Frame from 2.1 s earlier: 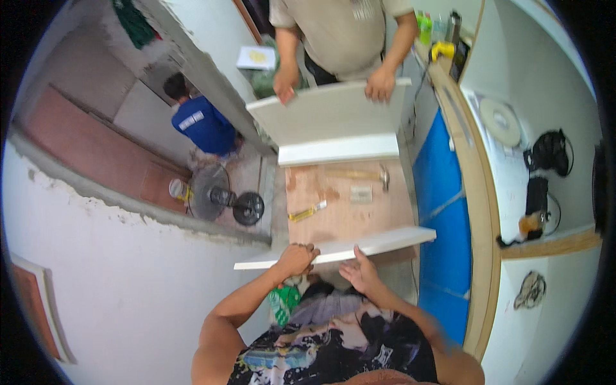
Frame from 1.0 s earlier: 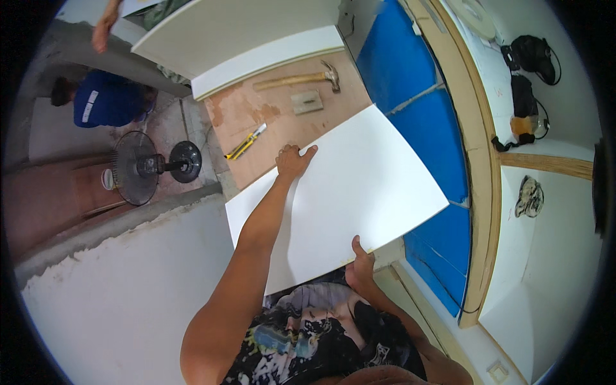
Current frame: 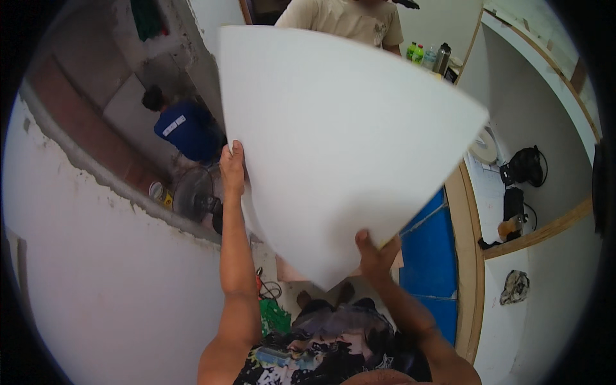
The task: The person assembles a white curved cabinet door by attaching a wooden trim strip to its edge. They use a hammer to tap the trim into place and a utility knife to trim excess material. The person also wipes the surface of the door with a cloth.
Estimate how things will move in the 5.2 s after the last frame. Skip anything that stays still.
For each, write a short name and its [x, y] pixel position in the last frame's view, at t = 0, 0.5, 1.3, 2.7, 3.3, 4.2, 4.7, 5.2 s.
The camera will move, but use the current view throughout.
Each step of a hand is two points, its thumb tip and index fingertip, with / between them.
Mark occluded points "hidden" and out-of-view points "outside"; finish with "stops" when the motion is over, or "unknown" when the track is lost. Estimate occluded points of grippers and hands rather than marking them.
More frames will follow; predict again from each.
white laminated door panel: [332, 144] [367, 237] [331, 247] [291, 236] [290, 245] stops
yellow utility knife: [299, 217] [299, 217] [299, 217] [272, 253] [282, 260] [285, 257] [285, 257] [288, 262]
left hand: [236, 142]/[244, 148] [291, 237]/[304, 229] [322, 251]/[330, 252] [282, 258]/[277, 257] [290, 269]/[285, 265] [290, 268]/[287, 264] [290, 265]/[287, 263] [290, 273]/[288, 273]
right hand: [358, 230]/[362, 226] [318, 241]/[322, 227] [338, 245]/[333, 238] [296, 238]/[293, 229] [296, 249]/[292, 240] stops

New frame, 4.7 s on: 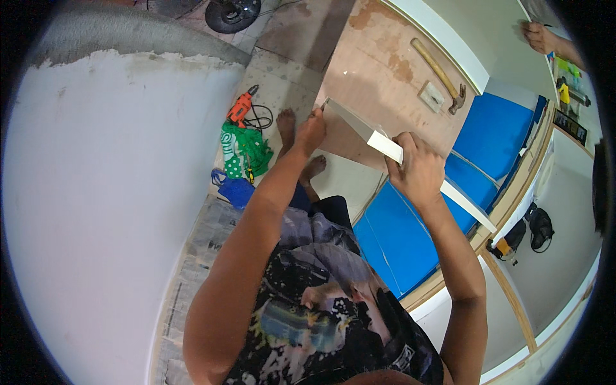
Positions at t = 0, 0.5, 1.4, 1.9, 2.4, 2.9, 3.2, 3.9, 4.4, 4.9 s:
white laminated door panel: [390, 150] [390, 148] [395, 149] [395, 149] [384, 148] [381, 149] [372, 150] [371, 156] [374, 156] [371, 151]
yellow utility knife: [321, 110] [318, 114] [363, 64] stops
left hand: [321, 121]/[316, 116] [315, 130]/[312, 128] [335, 87]/[334, 80] [324, 97]/[321, 107] [295, 95]/[292, 98] [295, 95]/[297, 99] [294, 97]/[298, 101] [301, 98]/[301, 104] [307, 100]/[313, 105] [299, 95]/[300, 102]
right hand: [392, 158]/[400, 145] [391, 159]/[398, 146] [385, 164]/[394, 150] [425, 182]/[437, 180] [406, 179]/[416, 172] [408, 182]/[418, 178] [415, 183]/[423, 175] [419, 187]/[426, 180] stops

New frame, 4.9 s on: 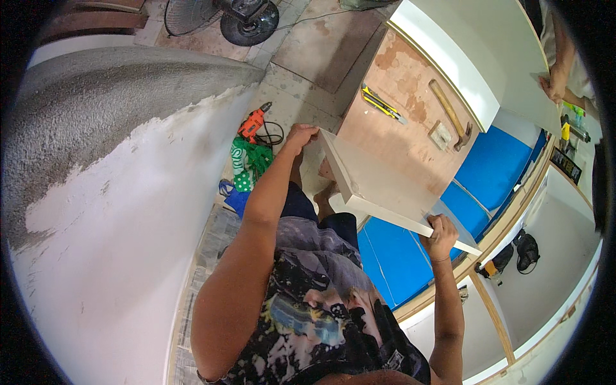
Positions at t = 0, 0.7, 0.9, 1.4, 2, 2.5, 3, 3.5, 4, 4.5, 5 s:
white laminated door panel: [383, 191] [386, 189] [388, 184] [434, 204] [433, 194] [433, 197] [430, 195] [430, 188] [428, 184] [425, 181] [416, 178]
left hand: [317, 125]/[317, 130] [300, 119]/[299, 119] [301, 109]/[308, 118] [329, 124]/[317, 108] [312, 94]/[277, 100] [322, 102]/[293, 108] [318, 97]/[289, 102] [315, 88]/[287, 92] [317, 91]/[282, 87] [310, 91]/[277, 90] [307, 112]/[280, 114]
right hand: [423, 226]/[431, 221] [417, 222]/[426, 217] [417, 214]/[424, 205] [430, 234]/[447, 215] [476, 231]/[482, 224] [478, 230]/[478, 220] [475, 231]/[478, 223] [475, 227]/[478, 218] [478, 221]/[473, 206] [467, 217]/[463, 204] [446, 209]/[446, 200]

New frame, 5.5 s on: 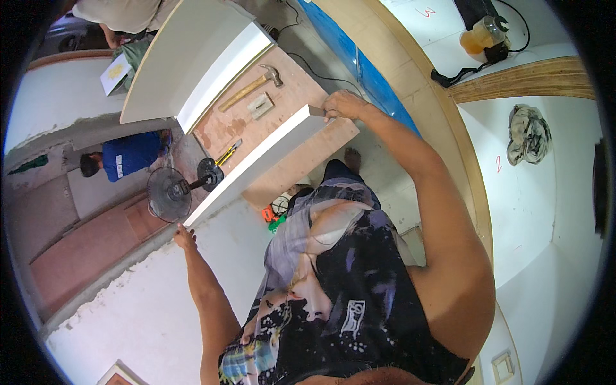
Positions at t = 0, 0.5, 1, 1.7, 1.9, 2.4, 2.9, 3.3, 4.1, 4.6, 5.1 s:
white laminated door panel: [252, 162] [255, 161] [249, 173] [236, 188] [253, 187] [255, 196] [289, 187] [284, 186] [272, 174] [263, 172] [269, 175]
left hand: [178, 221]/[181, 228] [179, 219]/[181, 225] [183, 226]/[189, 230] [191, 220]/[198, 217] [192, 223]/[202, 218] [204, 225]/[211, 225] [239, 216]/[244, 222] [235, 219]/[238, 227] [224, 180]/[224, 184] [233, 202]/[225, 210] [291, 213]/[294, 215]
right hand: [325, 119]/[327, 112] [313, 116]/[316, 103] [326, 101]/[317, 94] [309, 100]/[313, 86] [168, 225]/[158, 220] [141, 238]/[129, 235] [350, 141]/[369, 139] [347, 142]/[369, 135] [342, 169]/[349, 166] [345, 170]/[364, 165] [272, 104]/[265, 96]

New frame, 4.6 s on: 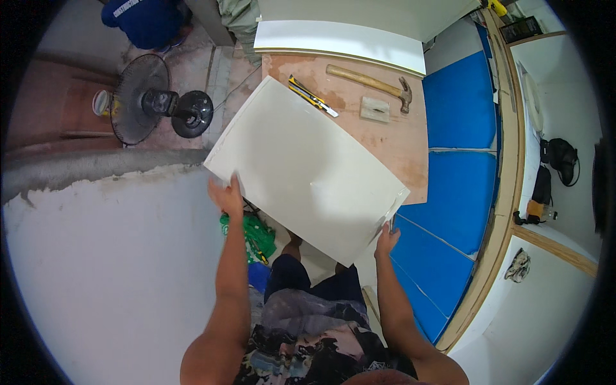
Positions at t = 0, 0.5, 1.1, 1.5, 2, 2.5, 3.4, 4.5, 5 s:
white laminated door panel: [306, 169] [305, 176] [305, 185] [301, 180] [296, 176] [295, 176] [310, 187] [296, 191] [301, 194]
small wooden edge trimmer block: [374, 110] [367, 108] [317, 238] [237, 228] [201, 167] [199, 166] [253, 208] [243, 215] [211, 188]
left hand: [234, 176]/[210, 178] [300, 232]/[301, 236] [293, 238]/[310, 225] [225, 225]/[232, 214] [190, 162]/[196, 154] [192, 162]/[188, 157] [250, 204]/[239, 197] [229, 207]/[233, 197] [203, 185]/[198, 176]
right hand: [387, 222]/[398, 225] [375, 116]/[376, 103] [335, 226]/[330, 227] [323, 184]/[328, 162] [325, 185]/[330, 163] [323, 186]/[327, 163] [319, 183]/[323, 161] [317, 204]/[315, 180] unknown

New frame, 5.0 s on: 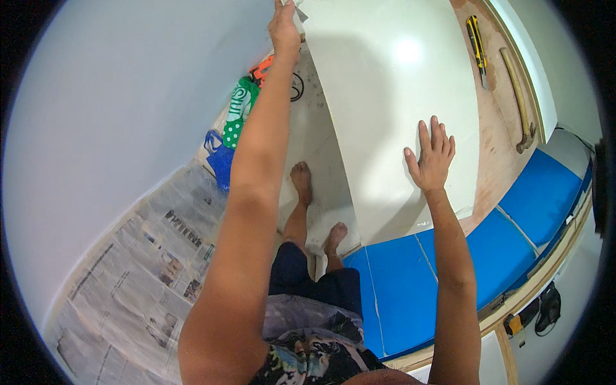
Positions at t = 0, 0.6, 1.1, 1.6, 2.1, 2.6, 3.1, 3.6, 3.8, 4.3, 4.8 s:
white laminated door panel: [400, 118] [402, 126] [405, 146] [405, 170] [407, 173] [407, 163] [400, 117] [395, 98] stops
small wooden edge trimmer block: [295, 14] [314, 81] [329, 134] [339, 181] [352, 227] [331, 250] [317, 131] [296, 70] [285, 50] [283, 6] [291, 9]
left hand: [289, 3]/outside [314, 78]/[304, 62] [331, 136]/[323, 112] [339, 187]/[339, 177] [355, 234]/[343, 209] [321, 244]/[333, 240] [346, 138]/[300, 117] [323, 77]/[281, 58] [288, 32]/[280, 32] outside outside

